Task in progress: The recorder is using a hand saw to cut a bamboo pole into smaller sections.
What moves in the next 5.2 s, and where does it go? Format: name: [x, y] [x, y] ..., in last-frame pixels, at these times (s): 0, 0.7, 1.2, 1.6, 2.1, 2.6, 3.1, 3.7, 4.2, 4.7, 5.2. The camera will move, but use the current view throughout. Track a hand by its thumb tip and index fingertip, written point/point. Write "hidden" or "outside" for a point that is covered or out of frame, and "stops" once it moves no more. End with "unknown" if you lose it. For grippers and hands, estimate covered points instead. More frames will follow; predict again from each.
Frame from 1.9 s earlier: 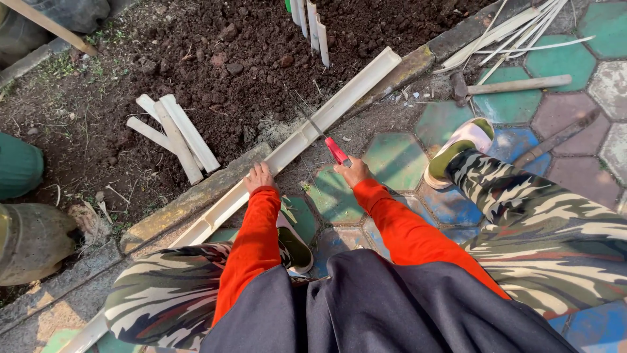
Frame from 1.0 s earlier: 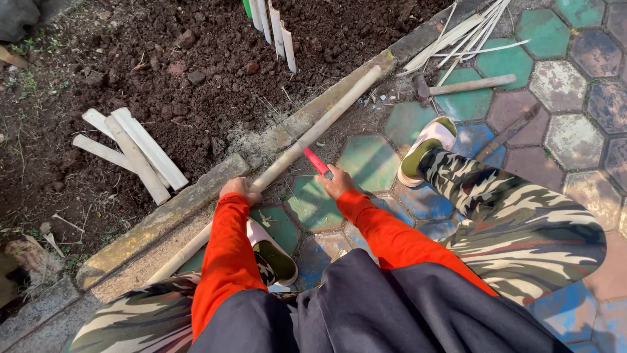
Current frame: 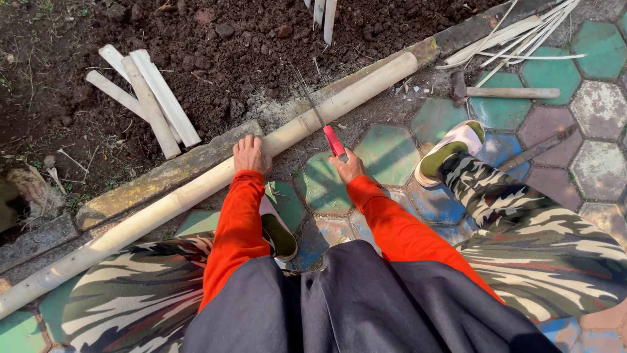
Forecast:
red-handled hand saw: [326, 126] [327, 150] [327, 145] [311, 129] [304, 132] [314, 156] [311, 146] [296, 126] [301, 133] [302, 135] [314, 157]
long split bamboo pole: [211, 183] [225, 171] [229, 171] [222, 173] [209, 177] [216, 174] [223, 170] stops
left hand: [265, 153]/[258, 138] [285, 155]/[266, 129] [288, 157]/[268, 135] [289, 153]/[266, 130] [270, 142]/[262, 127] [278, 147]/[243, 124] [263, 131]/[238, 118] stops
right hand: [330, 157]/[336, 157] [335, 182]/[344, 180] [337, 179]/[341, 174] [322, 160]/[329, 160] [317, 162]/[325, 158] [324, 187]/[327, 179] [319, 175]/[324, 173] [307, 157]/[314, 157] [312, 162]/[322, 159] [314, 168]/[321, 164] [318, 181]/[323, 175]

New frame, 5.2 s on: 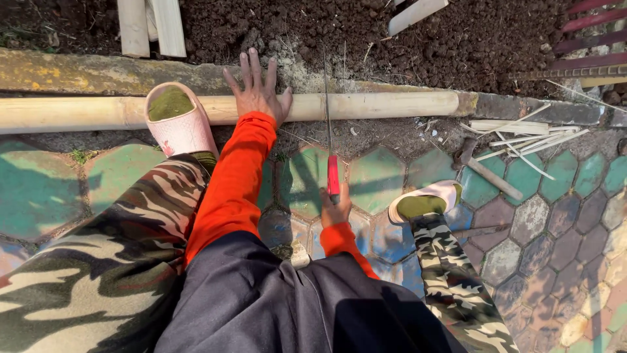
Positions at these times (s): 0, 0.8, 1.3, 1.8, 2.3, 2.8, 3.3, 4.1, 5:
red-handled hand saw: [332, 156] [333, 130] [334, 109] [333, 115] [338, 130] [341, 135] [335, 152] [332, 125] [326, 123]
long split bamboo pole: [218, 110] [222, 114] [222, 112] [222, 117] [224, 112] [230, 113] [224, 119] [219, 120] [209, 128]
left hand: [290, 93]/[272, 59] [293, 93]/[274, 61] [292, 85]/[273, 52] [291, 91]/[272, 57] [290, 93]/[271, 62] [294, 96]/[276, 65] [294, 100]/[277, 69] [290, 102]/[273, 70] [291, 103]/[272, 72]
right hand: [324, 184]/[331, 180] [326, 171]/[334, 171] [326, 150]/[334, 150] [325, 152]/[334, 152] [330, 170]/[337, 172] [330, 174]/[337, 174] [330, 185]/[340, 181] [325, 165]/[336, 164] [317, 165]/[328, 166]

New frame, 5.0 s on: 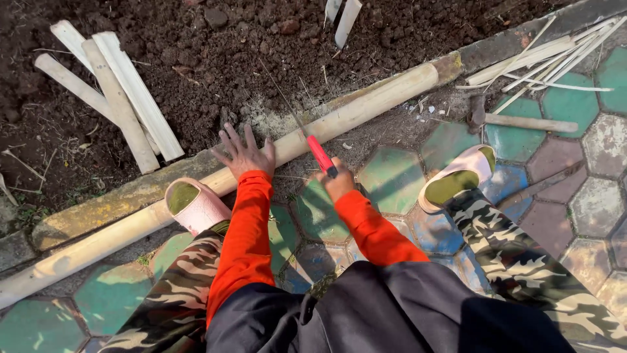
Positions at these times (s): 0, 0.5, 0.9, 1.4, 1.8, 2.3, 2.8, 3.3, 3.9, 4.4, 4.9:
red-handled hand saw: [310, 136] [312, 129] [329, 169] [337, 187] [323, 153] [308, 129] [309, 135] [315, 145] [340, 179] [345, 198] [338, 183]
long split bamboo pole: [218, 183] [222, 173] [223, 175] [222, 172] [221, 170] [222, 174] [220, 178] [221, 177] stops
right hand: [318, 174]/[329, 170] [321, 168]/[331, 158] [339, 199]/[347, 191] [348, 219]/[357, 217] [335, 189]/[346, 183] [322, 173]/[331, 168] [319, 171]/[331, 166] [330, 181]/[340, 173] [345, 210]/[353, 205] [356, 230]/[364, 223] [352, 220]/[361, 212]

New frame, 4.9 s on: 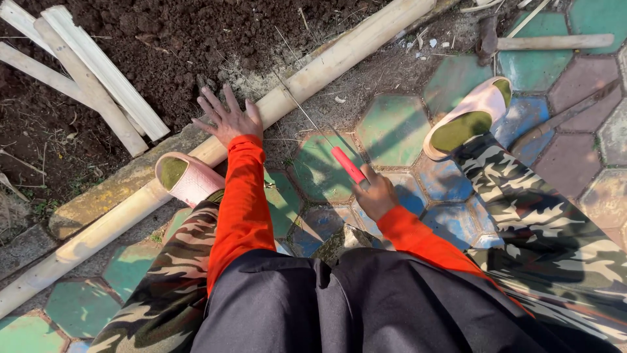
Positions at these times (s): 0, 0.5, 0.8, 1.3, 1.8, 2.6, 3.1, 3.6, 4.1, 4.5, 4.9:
red-handled hand saw: [333, 148] [315, 120] [332, 137] [322, 127] [332, 130] [349, 138] [355, 152] [318, 110] [294, 76] [286, 66] [326, 120]
long split bamboo pole: [208, 153] [209, 156] [209, 154] [210, 154] [208, 149] [210, 143] [209, 145] [209, 145] [211, 147] [202, 141] [207, 146]
left hand: [249, 105]/[225, 87] [249, 101]/[224, 84] [249, 105]/[223, 86] [249, 99]/[225, 83] [249, 99]/[227, 84] [245, 94]/[221, 77] [240, 88]/[215, 70] [246, 89]/[221, 72] stops
right hand: [353, 185]/[361, 176] [337, 166]/[347, 157] [348, 179]/[355, 164] [343, 175]/[350, 165] [351, 179]/[358, 163] [367, 188]/[373, 179] [366, 195]/[373, 186] [330, 149]/[337, 144] [313, 120]/[317, 112] [306, 111]/[311, 105] [339, 159]/[344, 155]

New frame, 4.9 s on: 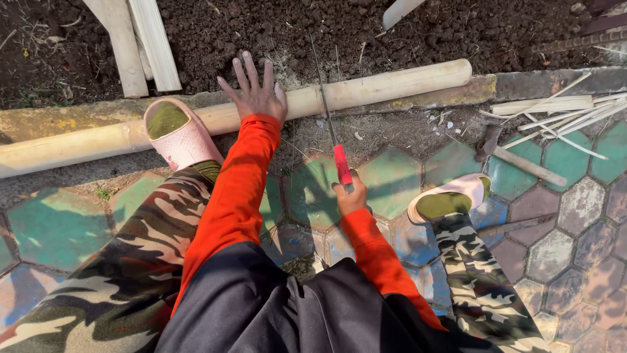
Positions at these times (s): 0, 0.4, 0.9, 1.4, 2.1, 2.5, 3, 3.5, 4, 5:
red-handled hand saw: [337, 146] [336, 153] [336, 155] [339, 162] [324, 91] [333, 135] [336, 142] [327, 107] [339, 68] [329, 120]
long split bamboo pole: [217, 120] [214, 117] [213, 119] [221, 122] [216, 112] [218, 113] [221, 116] [215, 104] [207, 105] [219, 115]
left hand: [277, 88]/[265, 61] [273, 86]/[260, 59] [273, 86]/[260, 57] [276, 92]/[266, 64] [278, 82]/[268, 55] [275, 80]/[264, 54] [277, 83]/[267, 57] [270, 75]/[258, 53] [287, 109]/[270, 76] [275, 118]/[270, 88]
right hand: [334, 185]/[340, 183] [335, 191]/[341, 186] [334, 195]/[339, 184] [336, 197]/[341, 186] [323, 137]/[328, 132] [331, 173]/[336, 169] [335, 179]/[339, 178] [326, 157]/[331, 156] [336, 127]/[343, 125] [329, 169]/[332, 163]

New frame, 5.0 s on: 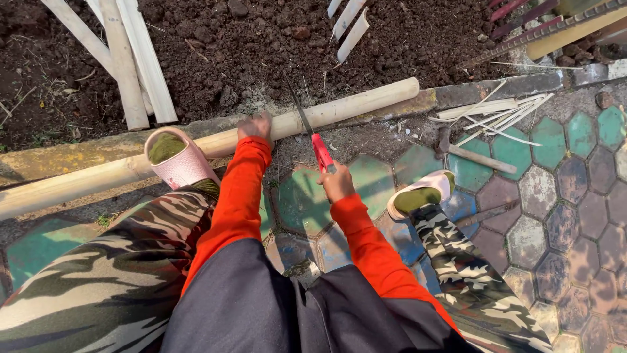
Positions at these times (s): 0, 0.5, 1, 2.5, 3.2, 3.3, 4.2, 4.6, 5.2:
red-handled hand saw: [315, 134] [312, 121] [314, 123] [334, 163] [312, 118] [316, 128] [314, 128] [312, 118] [326, 156]
right hand: [320, 177]/[322, 172] [320, 165]/[324, 162] [322, 167]/[325, 167] [340, 201]/[343, 196] [321, 159]/[325, 158] [325, 170]/[327, 166] [323, 170]/[326, 169] [321, 166]/[323, 164] [330, 196]/[331, 185]

